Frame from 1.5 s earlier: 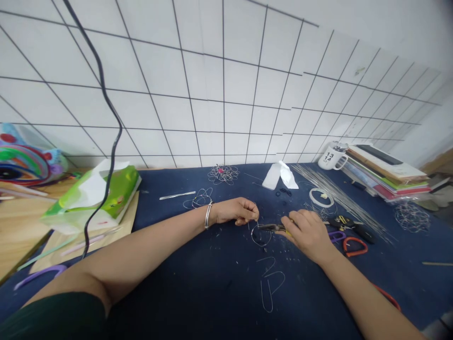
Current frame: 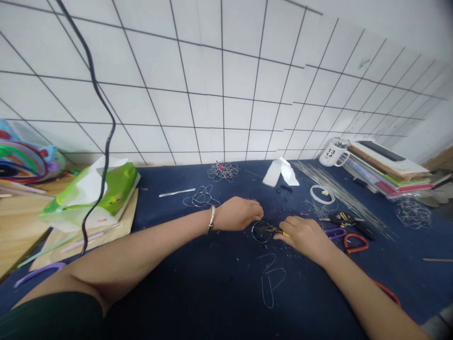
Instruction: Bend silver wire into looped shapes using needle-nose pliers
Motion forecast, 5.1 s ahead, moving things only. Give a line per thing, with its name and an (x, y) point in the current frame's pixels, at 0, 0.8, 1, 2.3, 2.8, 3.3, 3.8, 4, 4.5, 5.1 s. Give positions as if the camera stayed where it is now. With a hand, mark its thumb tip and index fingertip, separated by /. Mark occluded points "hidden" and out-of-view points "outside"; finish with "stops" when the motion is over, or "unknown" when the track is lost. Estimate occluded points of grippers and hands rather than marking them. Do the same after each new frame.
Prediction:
left hand: (257, 218)/(259, 221) (263, 215)/(262, 217) (262, 214)/(259, 218) (262, 208)/(259, 215) (264, 212)/(261, 218) (265, 213)/(261, 219) (266, 215)/(261, 220) (265, 213)/(262, 219) (261, 207)/(259, 213) (261, 212)/(262, 214)
right hand: (278, 236)/(285, 232) (279, 234)/(286, 231) (279, 234)/(286, 230) (280, 230)/(282, 219) (278, 234)/(280, 223) (278, 235)/(279, 224) (278, 235)/(277, 225) (278, 235)/(277, 224) (274, 236)/(279, 226) (271, 239)/(280, 233)

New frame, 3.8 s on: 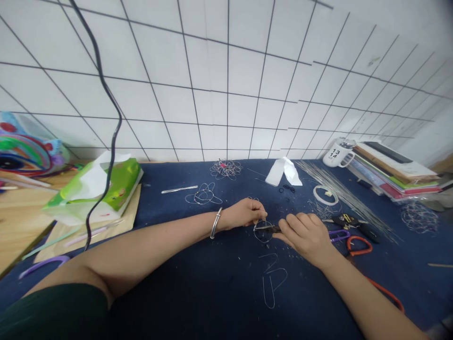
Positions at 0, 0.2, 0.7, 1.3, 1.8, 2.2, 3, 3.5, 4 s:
yellow-handled needle-nose pliers: (277, 229) (278, 229) (277, 229) (277, 232) (278, 234) (279, 233) (285, 221) stops
bent silver wire piece: (260, 222) (260, 222) (261, 217) (261, 220) (263, 223) (263, 221) (261, 212) stops
left hand: (269, 214)/(264, 220) (268, 213)/(264, 219) (264, 206)/(262, 212) (264, 211)/(265, 214) (265, 217)/(265, 218) (265, 215)/(266, 217) (264, 206)/(265, 208) (263, 206)/(265, 206) (263, 205)/(262, 207)
right hand: (281, 236)/(280, 225) (281, 235)/(280, 224) (277, 236)/(282, 226) (274, 239)/(282, 234) (274, 239)/(283, 238) (274, 238)/(283, 235) (282, 225)/(285, 225) (285, 222)/(289, 224) (282, 225)/(287, 229)

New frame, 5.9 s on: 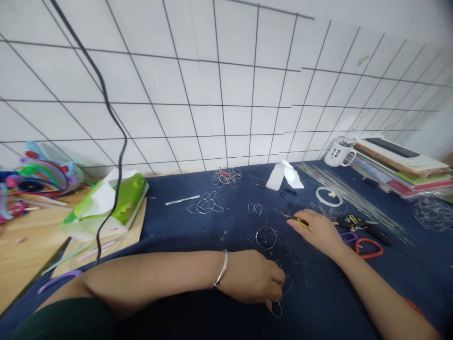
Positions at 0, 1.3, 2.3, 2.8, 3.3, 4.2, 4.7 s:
yellow-handled needle-nose pliers: (294, 218) (296, 216) (288, 223) (288, 222) (287, 226) (283, 230) (282, 238)
bent silver wire piece: (277, 308) (258, 216) (263, 218) (261, 218) (261, 220) (259, 223) (262, 229)
left hand: (274, 311)/(272, 303) (262, 213)/(266, 208) (261, 215)/(265, 218) (263, 210)/(261, 216) (263, 212)/(261, 218) (263, 213)/(262, 218) (265, 224)/(266, 226)
right hand: (292, 221)/(295, 223) (293, 221)/(298, 211) (288, 228)/(289, 217) (289, 227)/(290, 216) (288, 230)/(289, 220) (284, 235)/(289, 227) (282, 244)/(289, 240)

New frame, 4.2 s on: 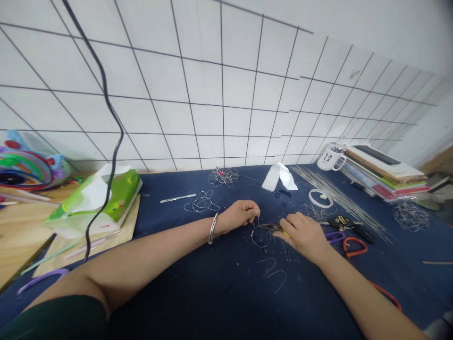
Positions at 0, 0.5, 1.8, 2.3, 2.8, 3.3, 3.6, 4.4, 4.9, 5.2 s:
left hand: (260, 212)/(258, 217) (262, 222)/(262, 225) (260, 215)/(258, 221) stops
right hand: (279, 234)/(284, 226) (277, 242)/(284, 239) (281, 234)/(283, 225) (281, 232)/(282, 224) (279, 237)/(278, 225) (278, 236)/(279, 225) (277, 236)/(279, 225) (277, 237)/(278, 226) (277, 238)/(279, 228) (275, 240)/(281, 234)

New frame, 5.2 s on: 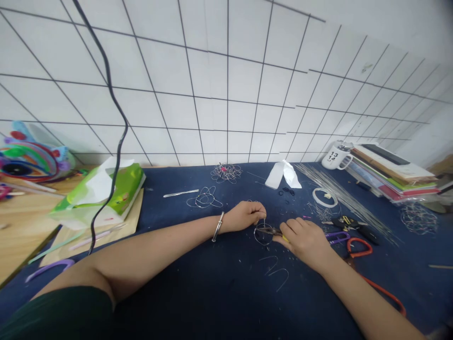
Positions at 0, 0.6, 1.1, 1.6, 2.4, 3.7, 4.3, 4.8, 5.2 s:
yellow-handled needle-nose pliers: (279, 234) (280, 238) (279, 238) (279, 232) (289, 221) (291, 217) (291, 216) (292, 221) (291, 222)
bent silver wire piece: (260, 224) (264, 228) (263, 226) (262, 225) (254, 205) stops
bent silver wire piece: (270, 263) (270, 263) (270, 263) (270, 263) (270, 263) (270, 263) (270, 263) (274, 258) (277, 255)
left hand: (266, 214)/(263, 220) (265, 222)/(268, 223) (264, 225)/(268, 225) (265, 217)/(267, 219) (257, 199)/(257, 203) (276, 263)/(273, 254) (273, 251)/(273, 252) (274, 262)/(272, 262) (274, 253)/(281, 251)
right hand: (278, 239)/(285, 232) (277, 243)/(287, 241) (277, 243)/(287, 241) (276, 237)/(283, 233) (286, 225)/(288, 220) (288, 222)/(289, 216) (289, 221)/(291, 217) (288, 224)/(289, 220) (289, 225)/(289, 220)

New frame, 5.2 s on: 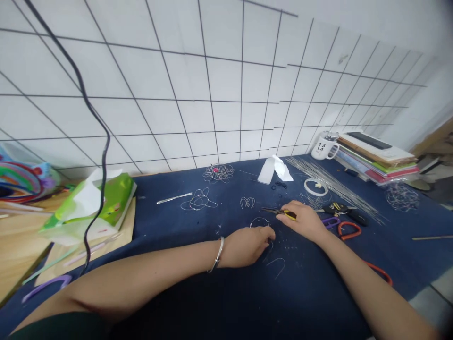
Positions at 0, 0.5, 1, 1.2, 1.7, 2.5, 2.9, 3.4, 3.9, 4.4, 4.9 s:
yellow-handled needle-nose pliers: (283, 212) (283, 209) (276, 213) (275, 215) (276, 217) (275, 218) (274, 219) (274, 223) (276, 228) (275, 226) (275, 222)
bent silver wire piece: (270, 245) (249, 210) (252, 209) (252, 211) (251, 213) (251, 216) (250, 215) (251, 215) (254, 221) (252, 222) (253, 215)
left hand: (267, 244)/(274, 241) (253, 199)/(253, 205) (253, 201)/(251, 206) (254, 202)/(252, 209) (254, 205)/(254, 210) (255, 205)/(254, 211) (255, 204)/(253, 209) (255, 206)/(254, 211) (257, 214)/(260, 218) (258, 213)/(258, 217) (256, 206)/(255, 213)
right hand: (280, 216)/(281, 212) (281, 213)/(282, 206) (278, 218)/(279, 207) (278, 220)/(279, 208) (277, 222)/(279, 211) (276, 223)/(279, 214) (276, 223)/(278, 215) (274, 228)/(281, 223) (274, 234)/(281, 230) (275, 230)/(282, 227) (274, 228)/(282, 224)

